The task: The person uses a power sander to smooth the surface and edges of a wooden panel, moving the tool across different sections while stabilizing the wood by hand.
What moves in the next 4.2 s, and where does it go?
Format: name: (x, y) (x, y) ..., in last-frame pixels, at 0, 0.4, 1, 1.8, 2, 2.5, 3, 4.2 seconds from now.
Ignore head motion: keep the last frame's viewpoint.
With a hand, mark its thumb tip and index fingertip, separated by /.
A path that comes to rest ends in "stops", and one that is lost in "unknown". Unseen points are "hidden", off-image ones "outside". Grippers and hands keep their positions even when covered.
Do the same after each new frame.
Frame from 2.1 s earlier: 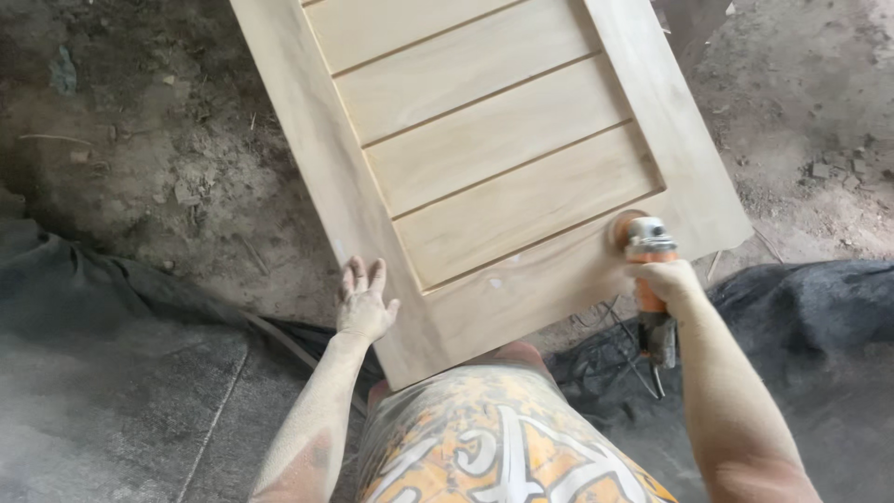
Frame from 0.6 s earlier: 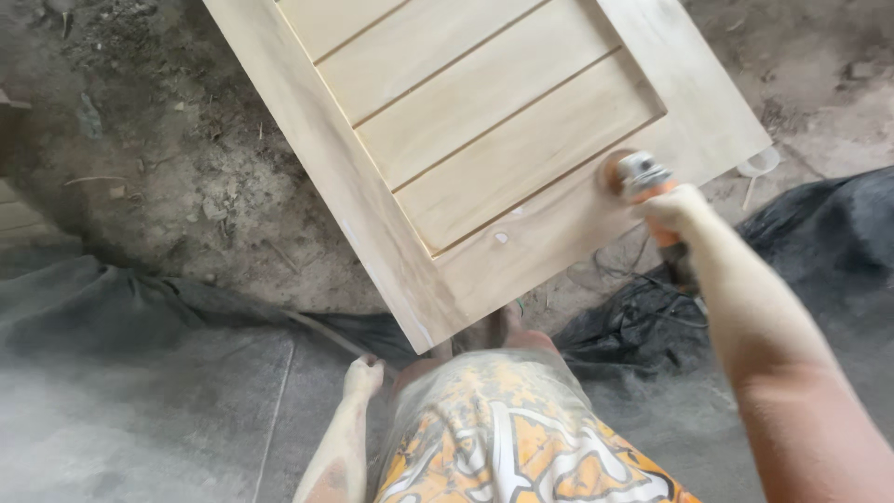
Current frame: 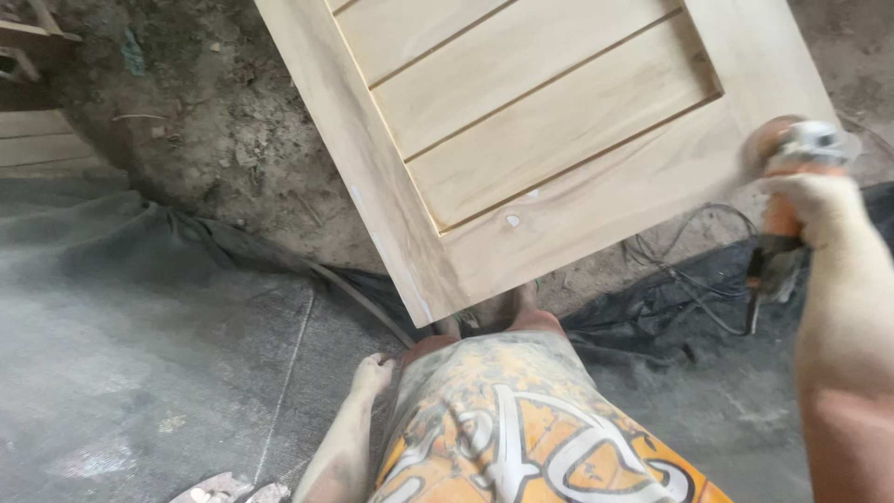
orange corded power sander: (789, 203) (591, 297) (462, 328) (582, 294) (500, 308) (552, 300) (539, 305) (513, 281)
left hand: (396, 356)/(394, 352) (379, 345)/(377, 338) (333, 413)/(335, 412) (360, 386)/(360, 381) (366, 396)/(367, 389) (353, 396)/(355, 392) (356, 396)/(360, 391) (354, 378)/(354, 376)
right hand: (760, 178)/(774, 163) (570, 301)/(587, 295) (451, 348)/(465, 332) (555, 291)/(576, 283) (486, 327)/(500, 316) (527, 304)/(546, 291) (512, 304)/(531, 295) (503, 306)/(521, 287)

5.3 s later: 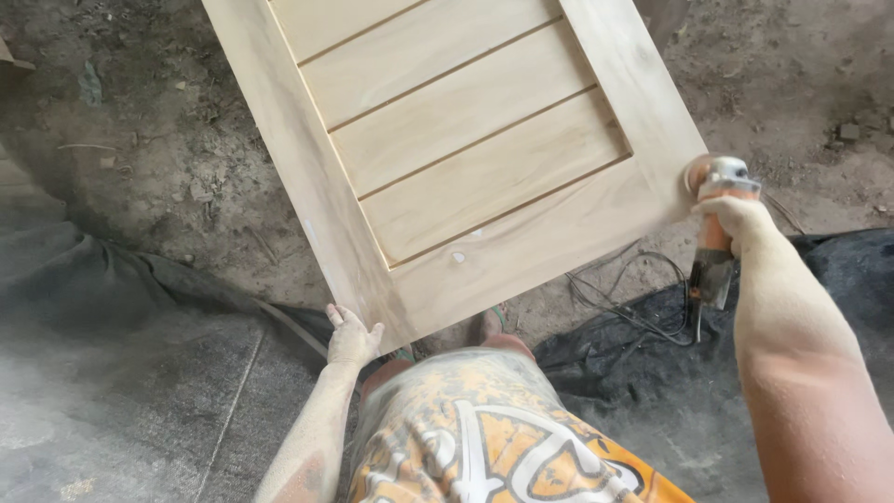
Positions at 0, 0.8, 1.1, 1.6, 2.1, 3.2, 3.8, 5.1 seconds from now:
orange corded power sander: (719, 221) (437, 341) (459, 328) (561, 265) (531, 272) (475, 323) (559, 252) (448, 323)
left hand: (381, 327)/(333, 307) (346, 325)/(326, 296) (361, 341)/(342, 302) (370, 345)/(346, 303) (365, 347)/(346, 305) (361, 348)/(347, 304) (364, 345)/(345, 305) (311, 372)/(311, 370)
right hand: (692, 210)/(714, 206) (430, 363)/(442, 353) (449, 350)/(456, 335) (539, 263)/(551, 262) (506, 272)/(516, 263) (463, 348)/(474, 332) (542, 268)/(558, 260) (439, 340)/(450, 331)

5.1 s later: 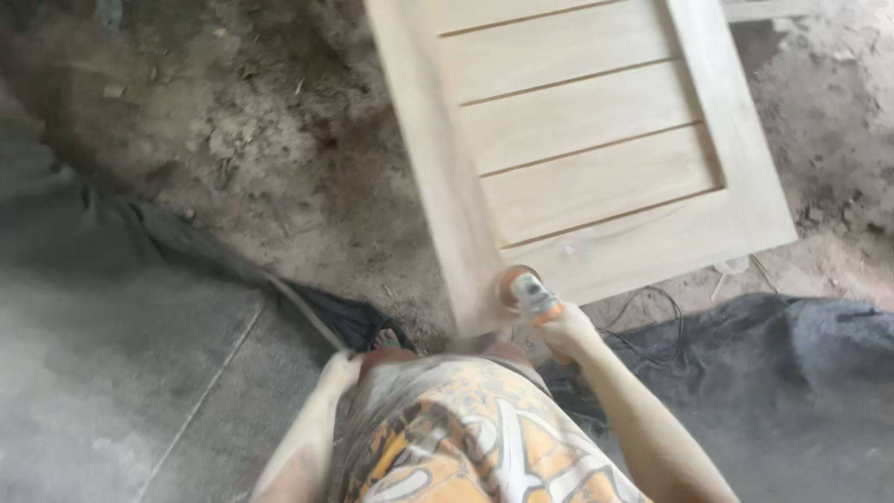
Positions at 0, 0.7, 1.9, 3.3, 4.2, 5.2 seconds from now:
orange corded power sander: (543, 310) (489, 134) (421, 70) (453, 209) outside (483, 264)
left hand: (368, 347)/(361, 347) (309, 324)/(307, 325) (335, 15)/(357, 12) outside outside outside
right hand: (535, 325)/(542, 319) (489, 102)/(482, 95) (398, 61)/(416, 76) (442, 191)/(457, 207) outside/(391, 3) (476, 244)/(483, 263)

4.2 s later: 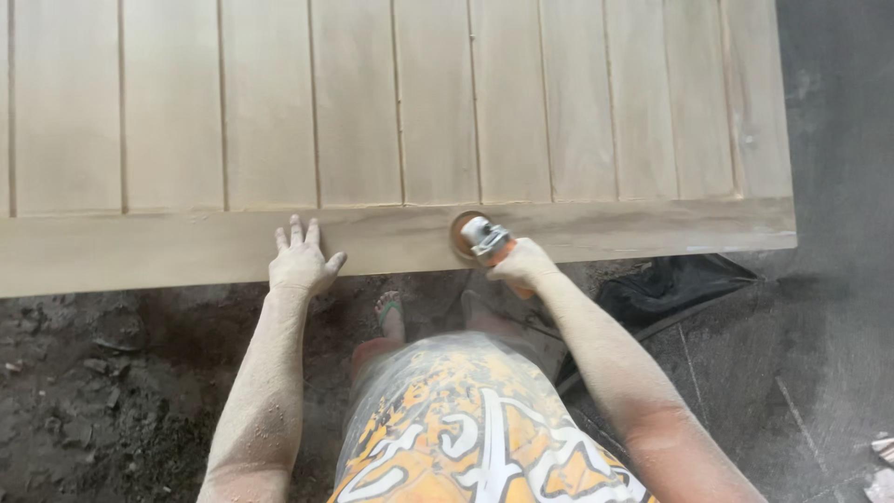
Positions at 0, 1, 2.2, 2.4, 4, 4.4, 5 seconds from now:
orange corded power sander: (499, 251) (738, 231) (536, 247) (458, 250) hidden (587, 253) (344, 273)
left hand: (343, 257)/(308, 216) (399, 282)/(355, 245) (387, 292)/(375, 264) (358, 292)/(343, 261) (584, 317)/(574, 315) (376, 337)/(481, 283) (165, 268)/(88, 214)
right hand: (489, 276)/(501, 263) (720, 233)/(727, 230) (524, 268)/(535, 255) (450, 274)/(462, 264) unknown

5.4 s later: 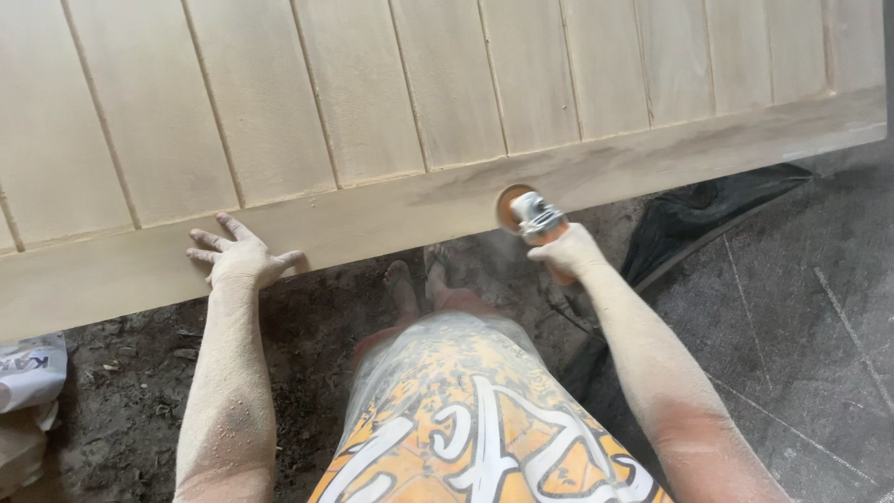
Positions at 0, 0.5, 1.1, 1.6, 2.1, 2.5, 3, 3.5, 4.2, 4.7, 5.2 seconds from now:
orange corded power sander: (548, 235) (677, 219) (483, 233) (472, 210) (649, 186) (673, 202) (419, 224) (223, 271) (490, 231) (481, 251) (246, 313)
left hand: (302, 257)/(220, 215) (302, 255)/(215, 212) (297, 259)/(224, 209) (281, 270)/(231, 214) (287, 275)/(230, 219) (284, 265)/(229, 213) (205, 285)/(164, 231) (38, 312)/outside (72, 307)/outside (52, 304)/outside outside
right hand: (531, 255)/(545, 241) (654, 210)/(658, 204) (471, 257)/(476, 237) (455, 240)/(459, 215) (622, 189)/(631, 187) (642, 208)/(647, 200) (403, 246)/(424, 226) (226, 297)/(244, 274) (469, 223)/(483, 221) (460, 243)/(468, 234) (221, 330)/(248, 315)

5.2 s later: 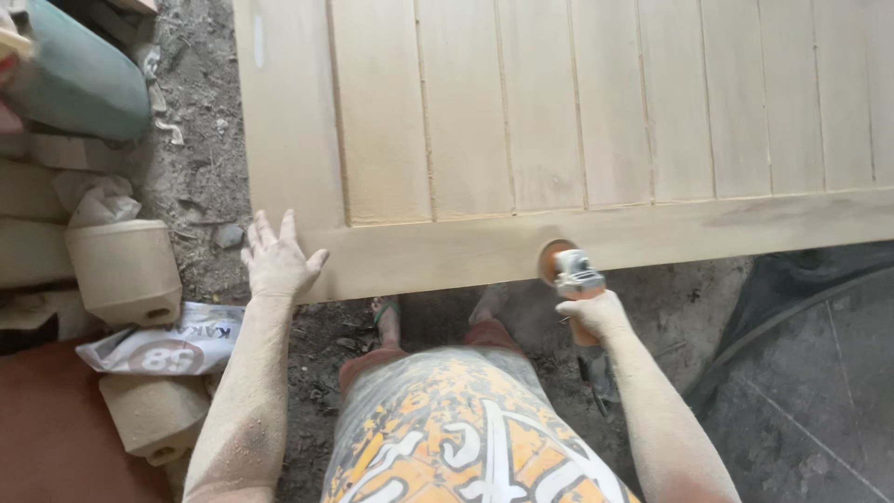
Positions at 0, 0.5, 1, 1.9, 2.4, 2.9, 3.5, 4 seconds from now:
orange corded power sander: (581, 296) (469, 286) (674, 295) (480, 248) (295, 267) (478, 268) (640, 279) (389, 267)
left hand: (326, 256)/(289, 212) (296, 273)/(264, 219) (293, 275)/(260, 222) (237, 273)/(226, 258) (138, 403)/(134, 403) (198, 346)/(194, 337) (248, 339)/(239, 327) (231, 350)/(223, 339)
right hand: (560, 308)/(573, 300) (465, 310)/(470, 293) (654, 287)/(660, 283) (468, 269)/(476, 260) (288, 296)/(305, 279) (456, 279)/(474, 275) (610, 258)/(617, 251) (379, 285)/(394, 274)

